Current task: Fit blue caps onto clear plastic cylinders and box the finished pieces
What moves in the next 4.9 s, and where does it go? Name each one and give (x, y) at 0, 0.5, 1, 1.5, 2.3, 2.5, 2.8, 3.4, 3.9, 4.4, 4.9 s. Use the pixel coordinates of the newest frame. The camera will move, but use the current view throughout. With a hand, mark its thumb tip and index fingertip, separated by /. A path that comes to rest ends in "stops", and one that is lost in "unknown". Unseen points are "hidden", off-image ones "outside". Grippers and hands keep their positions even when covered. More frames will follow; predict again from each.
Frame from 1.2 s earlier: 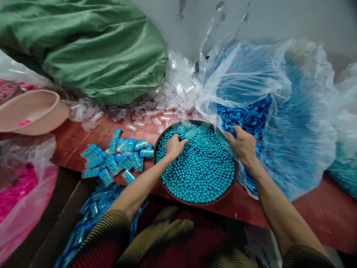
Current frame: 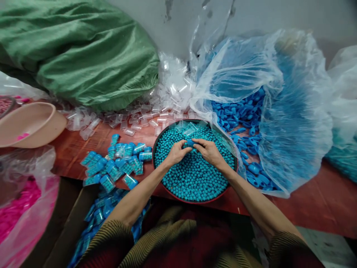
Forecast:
clear bead-filled cylinder: (187, 146) (187, 149) (187, 152) (188, 154) (189, 159) (185, 159) (134, 155) hidden hidden hidden hidden
blue plastic cap: (190, 143) (189, 146) (189, 149) (193, 155) (191, 153) (186, 153) (137, 151) hidden hidden hidden hidden
bunch of blue-capped cylinders: (131, 159) (131, 159) (131, 159) (131, 159) (131, 159) (131, 159) (131, 159) (128, 161) (126, 208) hidden hidden
handful of clear plastic cylinders: hidden hidden hidden hidden hidden hidden (186, 130) (185, 129) (191, 139) (184, 138) (186, 129)
left hand: (192, 148)/(191, 147) (193, 152)/(193, 141) (191, 155)/(193, 146) (191, 158)/(191, 149) (194, 157)/(192, 151) (189, 158)/(188, 151) (141, 154)/(138, 146) (148, 153)/(149, 151) (141, 157)/(144, 151) (178, 140)/(178, 133) (184, 138)/(185, 133)
right hand: (194, 145)/(189, 141) (194, 147)/(190, 147) (194, 153)/(189, 152) (194, 152)/(192, 140) (183, 169)/(189, 148) (182, 170)/(186, 146) (191, 162)/(191, 145) (189, 134)/(187, 125) (184, 184)/(176, 174) (188, 157)/(183, 153) (193, 133)/(190, 128)

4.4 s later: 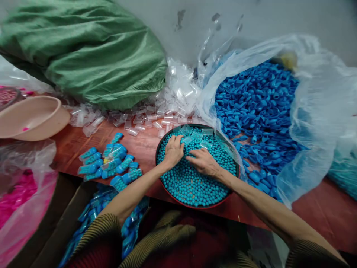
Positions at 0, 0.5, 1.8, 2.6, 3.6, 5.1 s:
handful of clear plastic cylinders: (189, 141) (190, 133) (193, 158) (195, 163) (199, 156) (194, 159)
left hand: (182, 143)/(182, 136) (187, 141)/(189, 137) (194, 165)/(193, 155) (192, 171)/(196, 162) (194, 165)/(201, 155) (196, 173)/(197, 150)
right hand: (191, 161)/(186, 156) (196, 137)/(193, 132) (198, 162)/(194, 157) (198, 162)/(194, 160) unknown

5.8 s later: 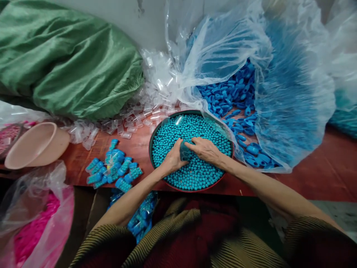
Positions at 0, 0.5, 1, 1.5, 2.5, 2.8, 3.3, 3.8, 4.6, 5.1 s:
handful of clear plastic cylinders: (186, 151) (188, 152) (187, 156) (188, 158) (184, 153) (183, 156) (188, 154) (187, 151) (164, 143) (168, 146)
left hand: (187, 162)/(182, 141) (184, 162)/(184, 147) (185, 167)/(184, 156) (187, 169)/(187, 150) (186, 166)/(183, 142) (183, 164)/(183, 146) (187, 166)/(186, 142) (191, 162)/(190, 141) (166, 149)/(161, 128) (168, 154)/(167, 133)
right hand: (193, 148)/(185, 145) (195, 149)/(193, 148) (193, 158)/(191, 154) (192, 155)/(190, 158) (176, 127)/(178, 120) (183, 129)/(181, 127) (188, 145)/(182, 145) (181, 145)/(182, 133) (163, 160)/(159, 160) (195, 128)/(192, 125)

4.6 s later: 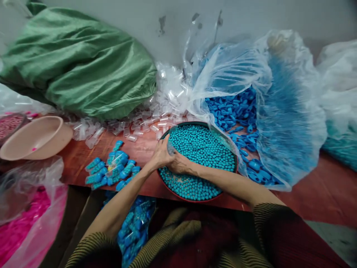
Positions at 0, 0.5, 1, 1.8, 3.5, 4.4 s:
handful of clear plastic cylinders: (170, 150) (173, 153) (173, 152) (183, 147) (185, 152) (187, 151)
left hand: (172, 156)/(170, 135) (173, 161)/(173, 140) (173, 161)/(173, 140) (187, 156)/(177, 135) (194, 154)/(184, 135) (190, 155)/(185, 150)
right hand: (167, 166)/(163, 166) (201, 139)/(198, 135) (200, 125)/(198, 129) (189, 129)/(183, 134) (184, 162)/(183, 149) (225, 122)/(224, 122)

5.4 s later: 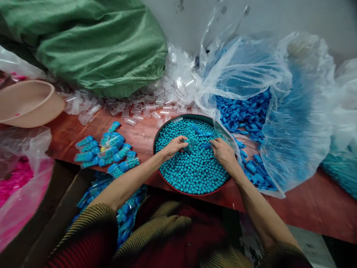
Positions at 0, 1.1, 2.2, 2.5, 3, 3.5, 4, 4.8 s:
clear bead-filled cylinder: (186, 147) (193, 156) (189, 153) (189, 152) (189, 152) (190, 156) (192, 155) (188, 159)
blue plastic cap: (206, 146) (204, 145) (204, 145) (199, 145) (193, 151) (192, 154) (197, 155) (189, 155)
left hand: (191, 144)/(187, 142) (193, 153)/(192, 150) (193, 156)/(190, 150) (192, 156)/(192, 148) (192, 157)/(193, 143) (192, 157)/(194, 148) (194, 159)/(194, 151) (195, 159)/(194, 155)
right hand: (213, 145)/(209, 144) (200, 156)/(199, 161) (205, 144)/(199, 141) (200, 149)/(194, 144) (196, 154)/(190, 149) (195, 157)/(188, 154) (199, 151)/(196, 147) (181, 171)/(186, 150)

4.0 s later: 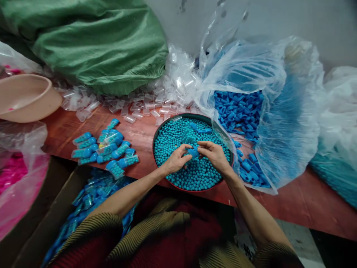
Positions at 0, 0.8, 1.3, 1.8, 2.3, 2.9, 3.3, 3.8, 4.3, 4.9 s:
clear bead-filled cylinder: (191, 153) (187, 157) (129, 145) (136, 133) stops
blue plastic cap: (195, 153) (188, 153) (133, 142) (141, 129) stops
clear bead-filled cylinder: hidden hidden hidden (188, 138) (188, 140) (189, 142) (188, 140) (190, 144) (188, 148) (191, 152)
blue plastic cap: hidden hidden hidden hidden hidden (208, 143) (197, 136) (193, 142) (192, 146) (193, 146)
left hand: (193, 156)/(192, 149) (193, 156)/(192, 153) (135, 142)/(133, 135) (189, 142)/(189, 135) (191, 143)/(190, 140) (191, 143)/(192, 142) (191, 142)/(190, 141) (195, 146)/(194, 139) (194, 149)/(194, 143) (195, 150)/(196, 143)
right hand: (198, 149)/(194, 145) (180, 168)/(185, 147) (202, 135)/(200, 131) (212, 146)/(204, 146) (207, 144)/(208, 141) (207, 143)/(207, 140) (199, 140)/(197, 135) (197, 144)/(195, 146) (198, 151)/(194, 146) (184, 160)/(192, 139)

